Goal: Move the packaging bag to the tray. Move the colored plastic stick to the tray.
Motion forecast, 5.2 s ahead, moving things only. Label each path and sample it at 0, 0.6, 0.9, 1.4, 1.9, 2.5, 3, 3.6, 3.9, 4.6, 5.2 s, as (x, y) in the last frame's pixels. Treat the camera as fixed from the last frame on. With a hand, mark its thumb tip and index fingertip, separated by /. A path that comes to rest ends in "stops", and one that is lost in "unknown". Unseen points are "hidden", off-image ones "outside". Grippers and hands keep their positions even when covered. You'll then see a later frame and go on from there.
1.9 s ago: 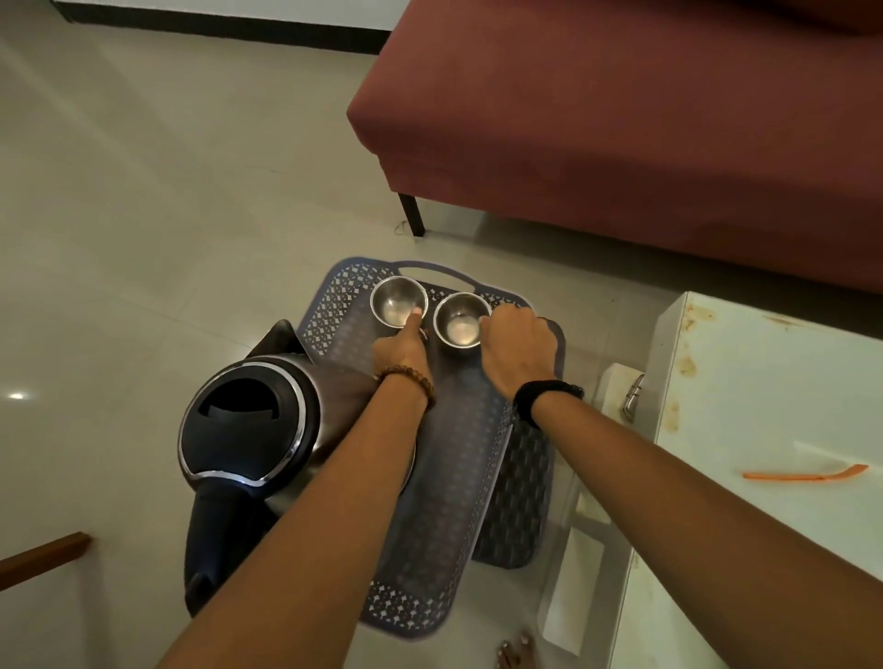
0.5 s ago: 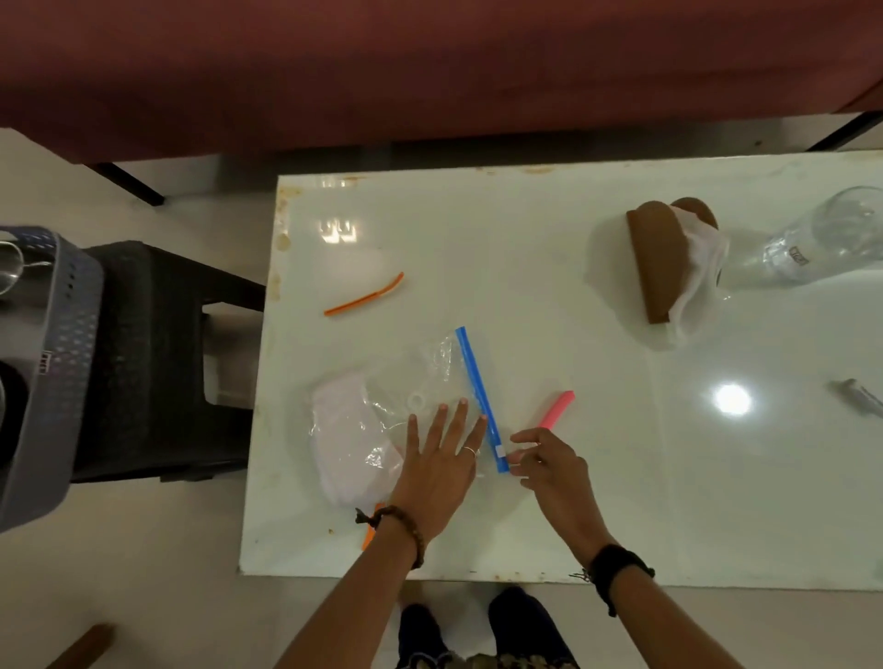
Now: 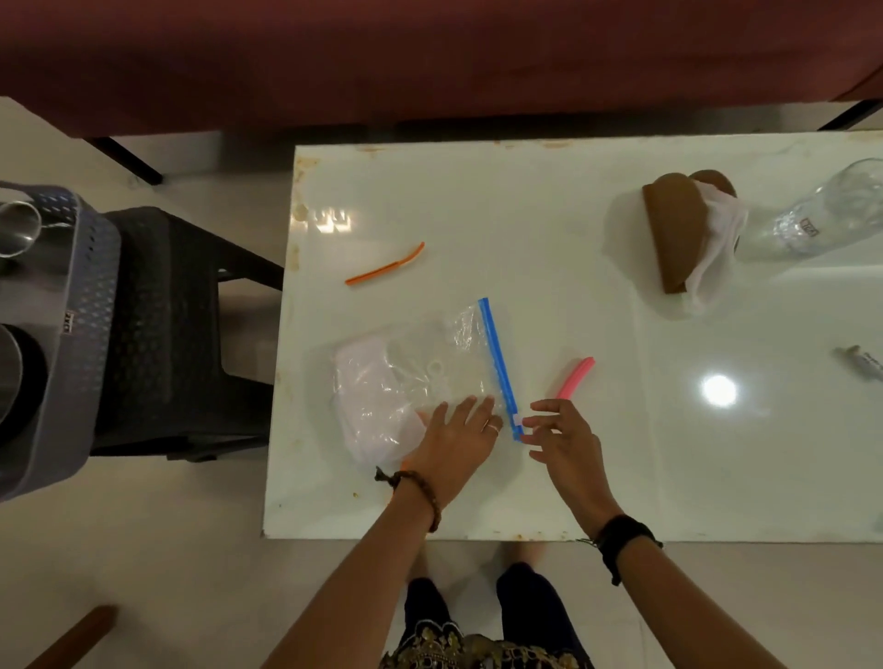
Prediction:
clear bag with blue zipper: (421, 386) (371, 305) (447, 300) (484, 312) (309, 281) outside outside outside stops
green plastic clip stick: hidden hidden hidden (355, 391) (355, 391) (355, 391) (355, 391) hidden hidden (351, 383) (405, 375)
pink plastic clip stick: (574, 381) (574, 381) (574, 381) (574, 381) (574, 381) (574, 381) (574, 381) (574, 381) (574, 381) (574, 381) (549, 376)
left hand: (467, 476)/(485, 440) (383, 286)/(388, 263) (361, 184)/(369, 186) (367, 165)/(385, 170) (115, 187)/(127, 183) outside outside outside (160, 323)/(146, 295) (368, 387)/(350, 364) (399, 397)/(403, 366)
right hand: (536, 428)/(529, 408) (384, 297)/(381, 277) (403, 241)/(414, 250) (565, 320)/(575, 304) (361, 292)/(347, 289) outside outside outside (172, 285)/(155, 275) (437, 417)/(448, 432) (533, 385)/(539, 395)

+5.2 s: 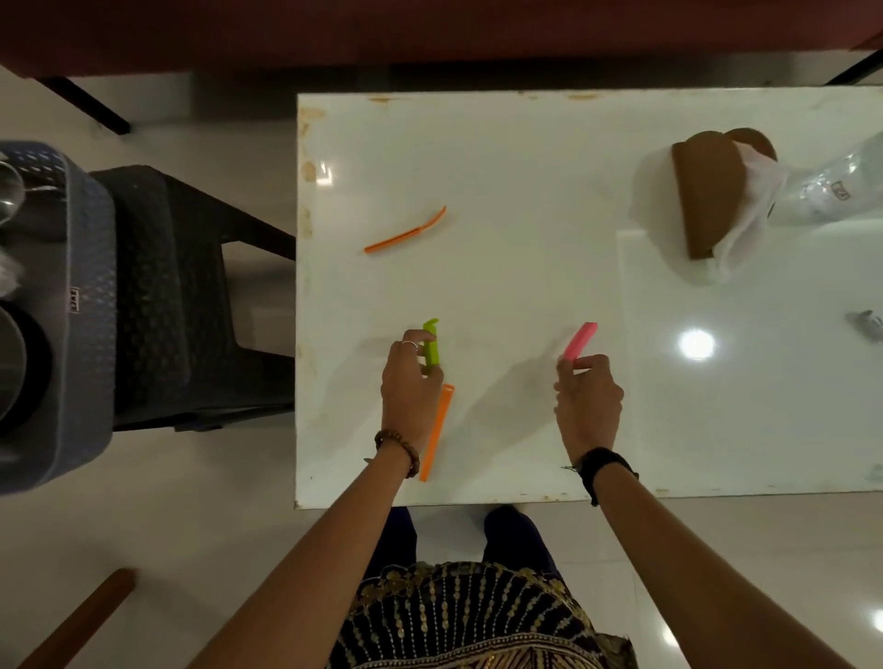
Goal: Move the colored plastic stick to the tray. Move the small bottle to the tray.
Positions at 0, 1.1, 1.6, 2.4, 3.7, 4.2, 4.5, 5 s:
green plastic clip stick: (432, 346) (54, 349) (62, 351) stops
pink plastic clip stick: (578, 345) (34, 328) (64, 322) stops
curved orange plastic clip stick: (407, 234) (407, 234) (407, 234) (420, 298) outside hidden hidden hidden
straight orange plastic clip stick: (436, 433) (436, 433) (436, 433) (427, 395) (20, 310) (43, 334) stops
small white battery-like cylinder: (872, 324) (872, 324) (872, 324) (872, 324) (872, 324) (872, 324) (872, 324) outside
left hand: (431, 370)/(434, 338) (7, 353)/outside (319, 299)/(334, 282) (393, 325)/(414, 312) outside/(1, 330) (477, 365)/(488, 358) (758, 398)/(774, 375) (859, 327)/outside
right hand: (565, 354)/(568, 364) (6, 331)/(36, 339) (372, 348)/(371, 349) (430, 380)/(437, 379) outside/(8, 300) (511, 341)/(508, 334) (811, 386)/(804, 376) outside

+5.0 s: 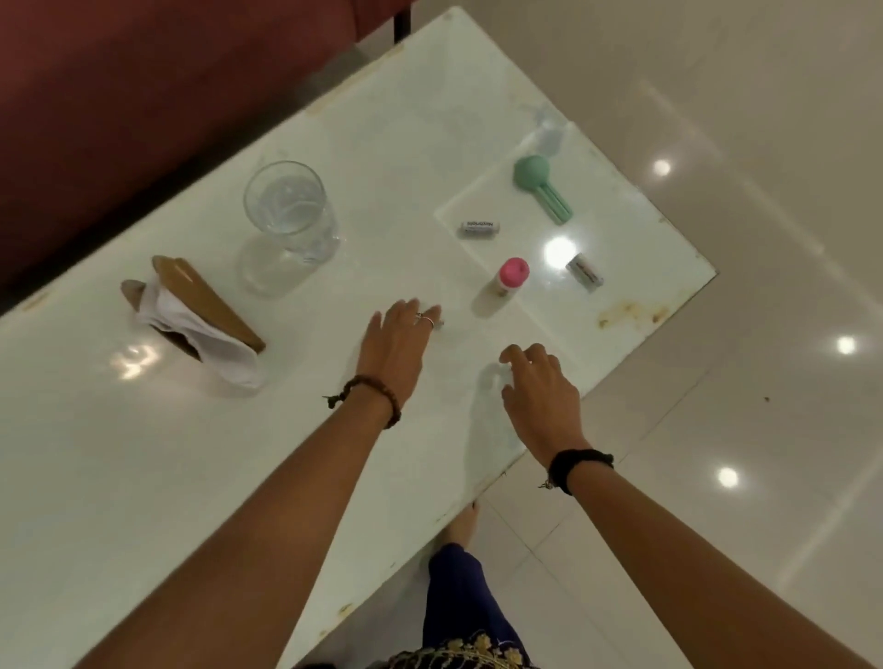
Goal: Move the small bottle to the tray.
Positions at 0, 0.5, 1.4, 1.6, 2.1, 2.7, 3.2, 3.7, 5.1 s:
small white battery-like cylinder: (433, 321) (377, 369) outside outside hidden hidden hidden hidden outside
small white battery-like cylinder: (424, 405) (396, 396) outside outside outside stops
small white battery-like cylinder: (479, 228) (479, 228) (479, 228) (479, 228) (479, 228) (479, 228) (479, 228) hidden outside
small white battery-like cylinder: (585, 272) (585, 272) (585, 272) (585, 272) (585, 272) (585, 272) (585, 272) (587, 270) outside
left hand: (400, 335)/(433, 293) (380, 366)/(376, 364) outside outside outside (33, 504)/(63, 493) (456, 251)/(463, 250) (501, 237)/(510, 208) outside
right hand: (519, 381)/(508, 357) (402, 397)/(398, 371) outside outside outside (94, 487)/(85, 495) (494, 266)/(487, 269) (593, 263)/(595, 256) outside

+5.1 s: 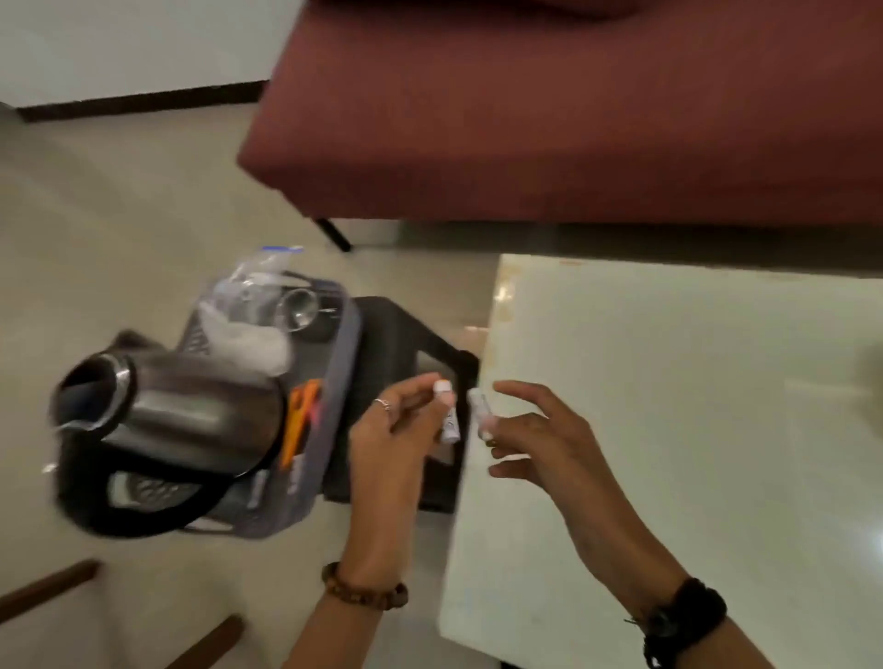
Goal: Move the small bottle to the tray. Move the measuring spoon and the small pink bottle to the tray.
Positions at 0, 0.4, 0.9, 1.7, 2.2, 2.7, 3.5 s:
small white battery-like cylinder: (447, 411) (278, 463) hidden hidden hidden hidden hidden
small white battery-like cylinder: (481, 412) (258, 457) (253, 474) hidden hidden hidden hidden
mint green measuring spoon: outside outside outside outside outside outside (312, 432)
small bottle with pink cap: hidden hidden hidden hidden outside outside (387, 424)
left hand: (450, 395)/(445, 376) (279, 462)/(273, 445) (325, 445)/(329, 437) outside outside outside (319, 449)/(303, 429)
right hand: (483, 421)/(482, 387) (271, 454)/(271, 423) (351, 423)/(342, 425) outside outside outside (372, 446)/(370, 409)

